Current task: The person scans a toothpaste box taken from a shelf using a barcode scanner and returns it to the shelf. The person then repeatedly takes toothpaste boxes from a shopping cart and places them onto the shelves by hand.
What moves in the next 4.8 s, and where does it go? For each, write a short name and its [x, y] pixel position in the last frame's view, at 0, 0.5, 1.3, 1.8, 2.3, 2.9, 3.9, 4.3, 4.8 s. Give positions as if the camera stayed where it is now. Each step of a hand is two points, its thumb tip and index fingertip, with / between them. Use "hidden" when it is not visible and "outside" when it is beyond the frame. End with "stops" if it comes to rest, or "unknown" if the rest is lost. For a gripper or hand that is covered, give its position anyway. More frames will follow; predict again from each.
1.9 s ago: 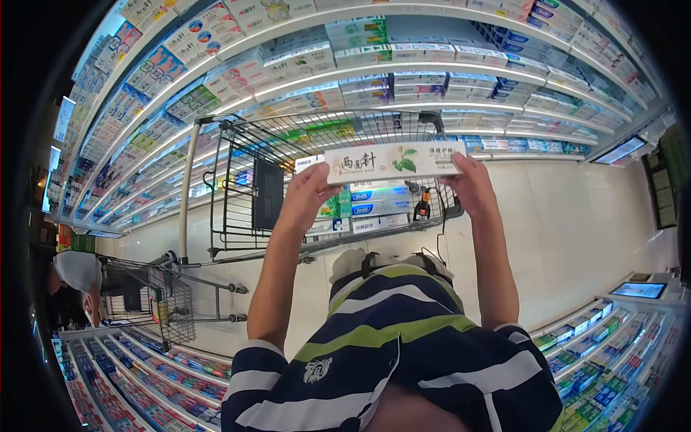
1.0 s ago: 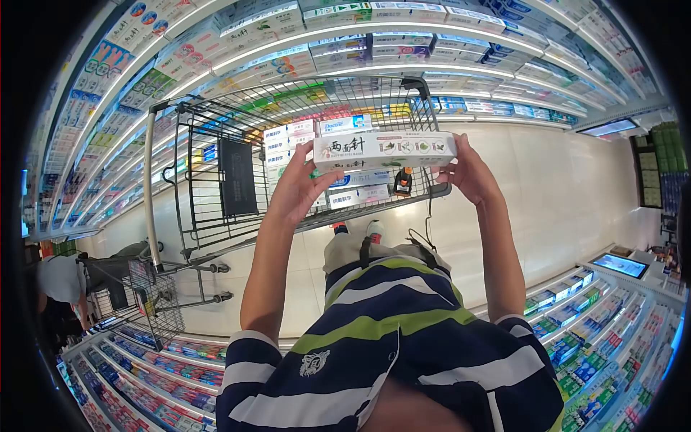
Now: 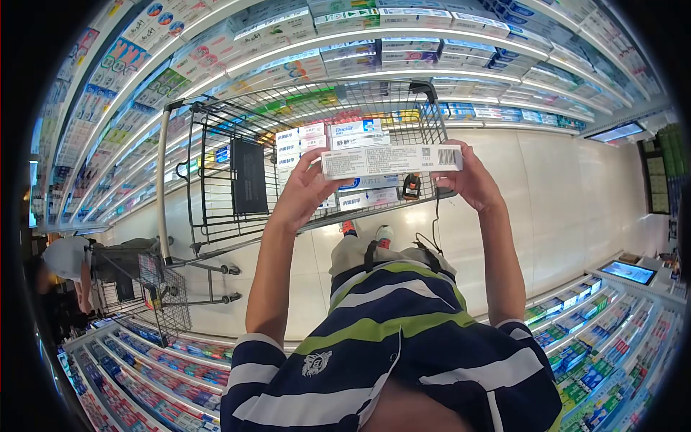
white toothpaste box with leaf print: [391, 161] [378, 161] [272, 54] [267, 19] [268, 14] stops
left hand: [328, 168]/[329, 150] [331, 160]/[334, 154] [263, 130]/[252, 115] [309, 194]/[308, 178] [317, 202]/[317, 190] stops
right hand: [458, 152]/[443, 143] [433, 160]/[433, 122] [287, 64]/[282, 46] [263, 29]/[255, 12] [265, 24]/[260, 10] [264, 26]/[266, 11] [270, 27]/[264, 10] [288, 22]/[276, 4] [289, 22]/[275, 3]

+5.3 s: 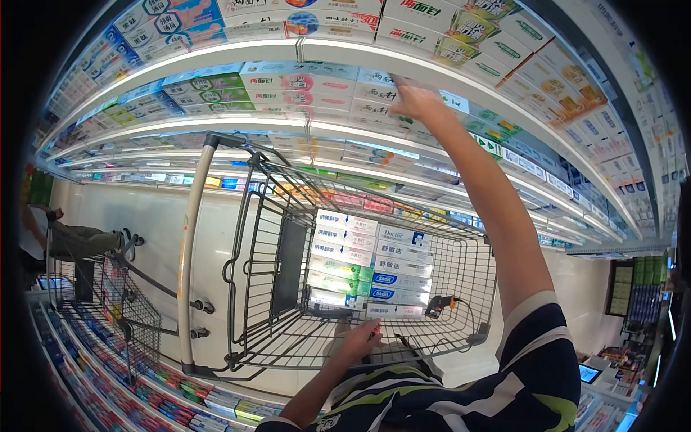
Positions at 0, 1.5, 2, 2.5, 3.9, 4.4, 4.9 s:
left hand: [381, 336]/[378, 320] [383, 338]/[380, 324] [381, 352]/[378, 336] [360, 341]/[352, 329] [360, 342]/[349, 340] [363, 346]/[353, 338] [325, 286]/[308, 279]
right hand: [391, 111]/[389, 72] [434, 208]/[438, 182] [446, 338]/[449, 326] [446, 334]/[449, 325] [445, 329]/[449, 327] [446, 329]/[448, 324] [391, 305]/[392, 299]

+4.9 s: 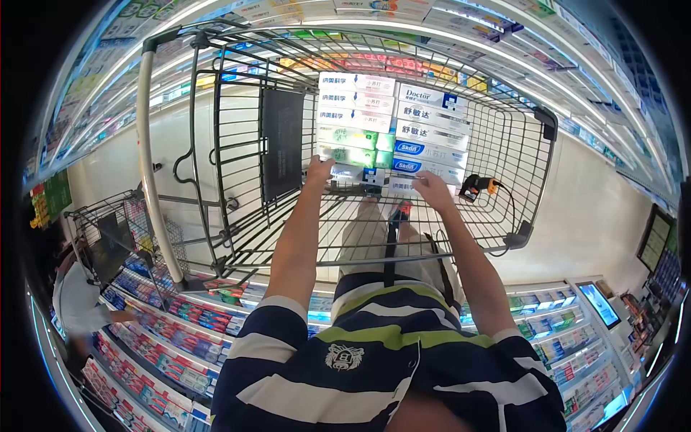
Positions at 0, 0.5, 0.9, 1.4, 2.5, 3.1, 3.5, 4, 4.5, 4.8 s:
green and white toothpaste box: [354, 157] [353, 160] [355, 164] [379, 153] [560, 241] [561, 233] [549, 200] [524, 142] [549, 7] outside
left hand: [334, 160]/[317, 155] [333, 162]/[321, 157] [330, 165]/[329, 164] [345, 152]/[342, 156] [525, 311]/[526, 297] [506, 296]/[522, 226] [514, 207]/[523, 161] [500, 172]/[506, 88] [475, 136]/[450, 77] [421, 176]/[408, 147]
right hand: [413, 183]/[417, 175] [370, 168]/[380, 160] [372, 165]/[380, 162] [419, 169]/[422, 150] [596, 292]/[608, 257] [591, 314]/[631, 280] [574, 296]/[609, 299] [553, 183]/[552, 136] [577, 32]/[580, 8] outside

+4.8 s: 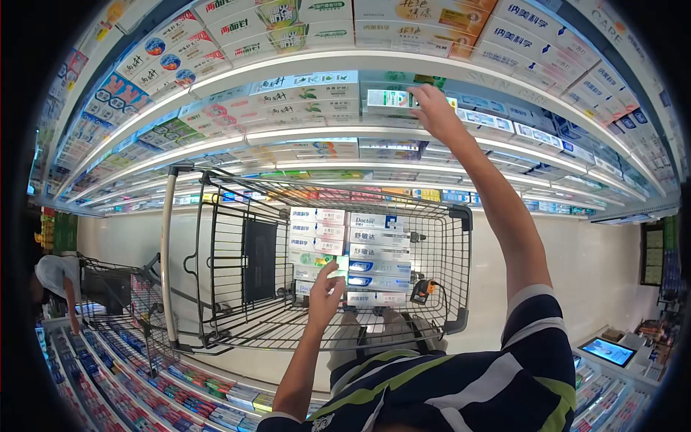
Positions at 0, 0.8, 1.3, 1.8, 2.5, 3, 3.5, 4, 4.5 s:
left hand: [343, 283]/[333, 263] [356, 305]/[348, 289] [357, 309]/[350, 294] unknown
right hand: [413, 111]/[409, 91] [409, 114]/[404, 93] [406, 113]/[402, 91] [407, 113]/[403, 91] [407, 113]/[403, 90] [406, 111]/[402, 89] [402, 113]/[405, 90] [338, 287]/[345, 278] [324, 266]/[336, 262]

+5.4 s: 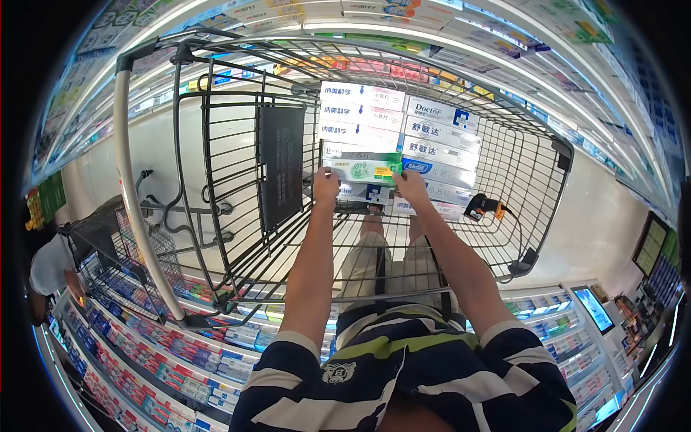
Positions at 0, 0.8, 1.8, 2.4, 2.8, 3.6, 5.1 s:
green and white toothpaste box: [362, 168] [526, 253] [582, 325] [595, 339] [589, 314] [633, 64] hidden
left hand: [336, 173]/[332, 170] [483, 261]/[468, 219] [553, 355]/[566, 314] [556, 365]/[576, 335] [546, 331]/[576, 279] [606, 33]/[584, 29] outside
right hand: [393, 175]/[399, 180] [564, 281]/[559, 252] [601, 333]/[606, 295] [604, 344]/[624, 312] [592, 328]/[619, 285] unknown

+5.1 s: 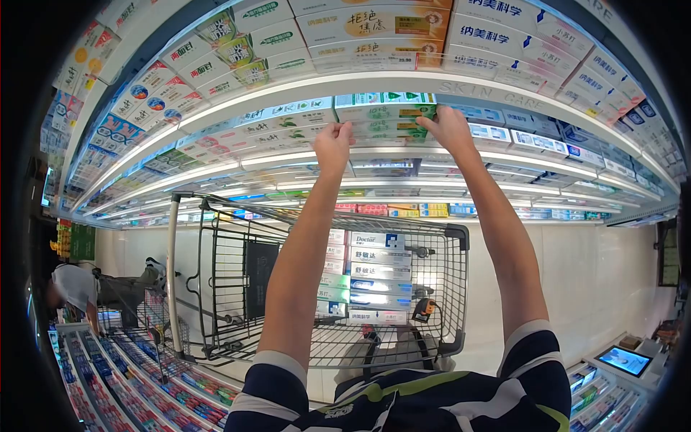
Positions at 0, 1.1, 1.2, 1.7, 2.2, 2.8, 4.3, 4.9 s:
green and white toothpaste box: [384, 102] [383, 102] [383, 102] [383, 102] [385, 103] [369, 105] stops
left hand: [349, 122]/[347, 129] [346, 122]/[347, 130] [346, 122]/[346, 130] [343, 123]/[342, 130] [344, 123]/[343, 130] [335, 227]/[336, 226] [309, 356]/[302, 353] [322, 361]/[314, 358]
right hand: [417, 121]/[433, 119] [420, 122]/[434, 122] [420, 122]/[434, 122] [421, 122]/[434, 122] [422, 122]/[435, 122] [460, 196]/[470, 188] [429, 334]/[431, 333] [443, 334]/[445, 333]

